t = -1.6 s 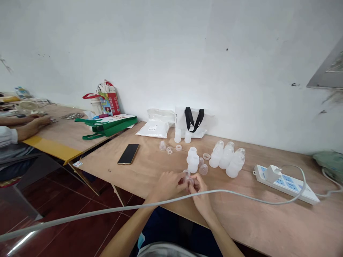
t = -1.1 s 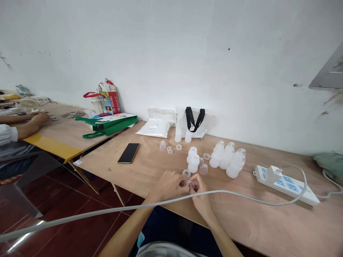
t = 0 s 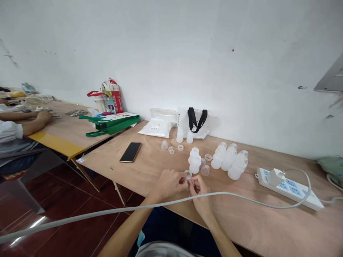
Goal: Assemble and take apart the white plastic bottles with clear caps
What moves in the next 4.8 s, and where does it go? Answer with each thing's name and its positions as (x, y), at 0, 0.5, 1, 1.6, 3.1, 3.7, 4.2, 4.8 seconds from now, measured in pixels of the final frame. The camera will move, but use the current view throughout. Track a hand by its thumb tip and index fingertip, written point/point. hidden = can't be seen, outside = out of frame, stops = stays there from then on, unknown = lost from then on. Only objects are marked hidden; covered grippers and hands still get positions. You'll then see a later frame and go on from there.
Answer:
white plastic bottle: (195, 164) (195, 164) (195, 164) (195, 164) (195, 164) (195, 164) (195, 164) (195, 178)
clear screw collar with nipple: (190, 181) (191, 181) (190, 180) (187, 179) (178, 164) stops
clear screw collar with nipple: (188, 174) (188, 174) (188, 174) (188, 174) (188, 174) (188, 174) (188, 179) (180, 164)
left hand: (188, 182)/(181, 186) (189, 182)/(184, 186) (189, 181)/(186, 184) (190, 175)/(187, 182) (176, 168)/(173, 173) (185, 170)/(183, 169) (191, 183)/(190, 177) (185, 168)/(183, 163)
right hand: (189, 181)/(189, 184) (189, 180)/(191, 184) (189, 181)/(189, 178) (188, 183)/(187, 175) (199, 186)/(198, 189) (198, 178)/(197, 179) (198, 175)/(200, 160) (194, 180)/(197, 175)

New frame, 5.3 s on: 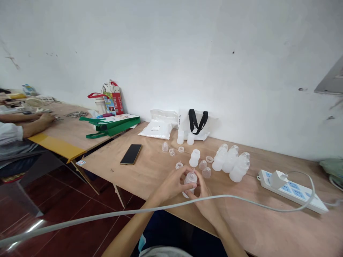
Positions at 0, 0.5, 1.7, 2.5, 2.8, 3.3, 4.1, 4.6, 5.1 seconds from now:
white plastic bottle: (189, 187) (198, 188) (193, 179) (192, 179) (191, 177) (195, 186) (193, 181) (188, 182) (188, 182)
clear screw collar with nipple: (191, 177) (201, 184) (213, 184) (209, 182) (208, 178) (208, 185) (197, 177) (190, 174) (190, 174)
left hand: (196, 186)/(195, 177) (206, 195)/(203, 186) (200, 180)/(191, 174) (199, 185)/(192, 174) (197, 183)/(189, 173) (203, 198)/(200, 187) (203, 193)/(199, 180) (181, 162)/(185, 162) (183, 177)/(187, 168)
right hand: (188, 188)/(193, 170) (201, 189)/(200, 183) (208, 191)/(206, 176) (206, 181)/(200, 174) (204, 183)/(200, 174) (201, 189)/(199, 178) (201, 184)/(199, 175) (211, 176)/(207, 174) (211, 175)/(207, 174)

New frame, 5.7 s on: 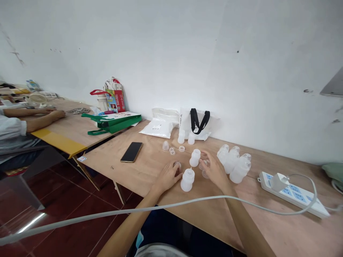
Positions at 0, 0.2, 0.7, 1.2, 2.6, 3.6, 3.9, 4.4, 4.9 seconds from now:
white plastic bottle: (187, 181) (187, 181) (187, 181) (187, 181) (178, 164) (181, 160) stops
white plastic bottle: (195, 158) (195, 158) (196, 158) (188, 163) (200, 156) (192, 174) (189, 176) stops
clear screw collar with nipple: (178, 166) (176, 167) (176, 157) (179, 156) (211, 148) (212, 175) (209, 184) (211, 181) (210, 179)
clear screw collar with nipple: (189, 173) (189, 173) (189, 173) (189, 173) (179, 156) stops
left hand: (182, 173)/(181, 172) (178, 170)/(175, 171) (180, 160)/(176, 153) (183, 160)/(180, 153) (180, 172)/(176, 158) (191, 175)/(186, 175) (188, 169)/(185, 177) (195, 185)/(190, 172) (194, 186)/(192, 172)
right hand: (202, 160)/(200, 152) (196, 159)/(197, 152) (194, 160)/(198, 150) (186, 165)/(183, 154) (201, 154)/(211, 147) (206, 181)/(210, 170) (202, 190)/(201, 177) (210, 175)/(200, 183) (208, 172)/(201, 182)

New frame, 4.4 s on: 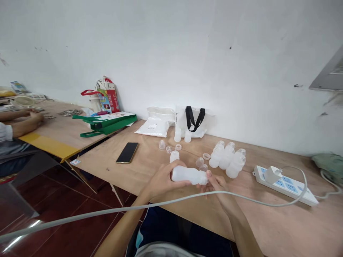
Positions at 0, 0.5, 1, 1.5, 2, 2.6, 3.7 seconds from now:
white plastic bottle: (188, 175) (188, 176) (186, 174) (187, 174) (189, 176) (192, 194) (190, 180)
clear screw collar with nipple: (206, 178) (205, 176) (204, 176) (206, 176) (208, 177) (209, 187) (197, 175)
left hand: (191, 183)/(186, 170) (191, 184)/(188, 170) (190, 185)/(186, 169) (192, 183)/(186, 171) (193, 182)/(185, 179) (199, 199)/(192, 197) (199, 189)/(194, 177)
right hand: (206, 172)/(196, 180) (204, 170)/(198, 180) (200, 177)/(196, 172) (199, 183)/(198, 171) (202, 183)/(201, 171) (204, 184)/(208, 191) (199, 176)/(206, 192)

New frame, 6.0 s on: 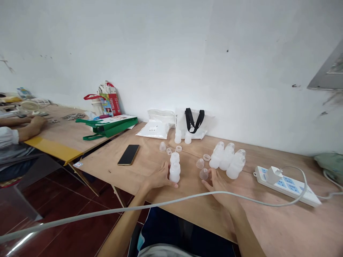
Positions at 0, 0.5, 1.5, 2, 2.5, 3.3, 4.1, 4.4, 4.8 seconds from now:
white plastic bottle: (174, 173) hidden hidden hidden (184, 179) (190, 179) (184, 177) (182, 171) (172, 174)
clear screw collar with nipple: (175, 166) hidden hidden hidden (196, 177) (204, 178) (197, 177) (188, 165) (174, 166)
clear dome cap: (204, 173) (203, 175) (205, 179) (207, 171) (202, 175) (209, 178) (201, 177) (189, 164) (174, 163)
right hand: (205, 181)/(205, 174) (204, 183)/(202, 169) (204, 181)/(202, 174) (208, 171)/(208, 165) (202, 178)/(201, 170) (201, 183)/(200, 172) (193, 176)/(194, 173) (195, 175)/(196, 165) (200, 173)/(197, 175)

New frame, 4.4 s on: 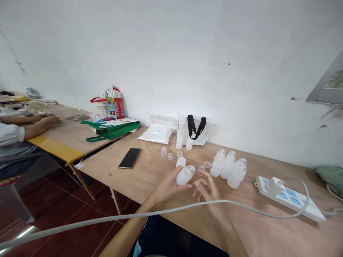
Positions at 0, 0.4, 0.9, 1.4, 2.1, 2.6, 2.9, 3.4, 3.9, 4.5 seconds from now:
white plastic bottle: (181, 163) (181, 163) (181, 163) (181, 163) (181, 163) (180, 166) (185, 171) (191, 174) (187, 177) (184, 174)
white plastic bottle: (183, 177) (173, 180) (171, 182) (164, 170) stops
clear screw collar with nipple: (189, 171) (175, 172) (173, 172) (164, 162) stops
clear screw collar with nipple: (182, 159) (182, 159) (182, 159) (182, 159) (182, 159) (181, 160) (188, 163) (194, 168) (192, 167) (196, 168)
clear dome cap: (191, 170) (176, 169) (175, 170) (164, 159) stops
left hand: (193, 185)/(188, 174) (186, 177)/(180, 173) (181, 175)/(178, 171) (172, 165)/(169, 156) (182, 171)/(182, 166) (190, 185)/(190, 171) (193, 193)/(191, 181) (196, 202)/(198, 188) (195, 193)/(198, 188) (192, 181)/(188, 168)
right hand: (196, 182)/(197, 172) (201, 180)/(198, 182) (203, 180)/(202, 175) (215, 186)/(214, 167) (205, 179)/(203, 172) (200, 185)/(199, 176) (201, 184)/(200, 176) (199, 184)/(201, 170) (199, 191)/(193, 177) (201, 177)/(199, 166)

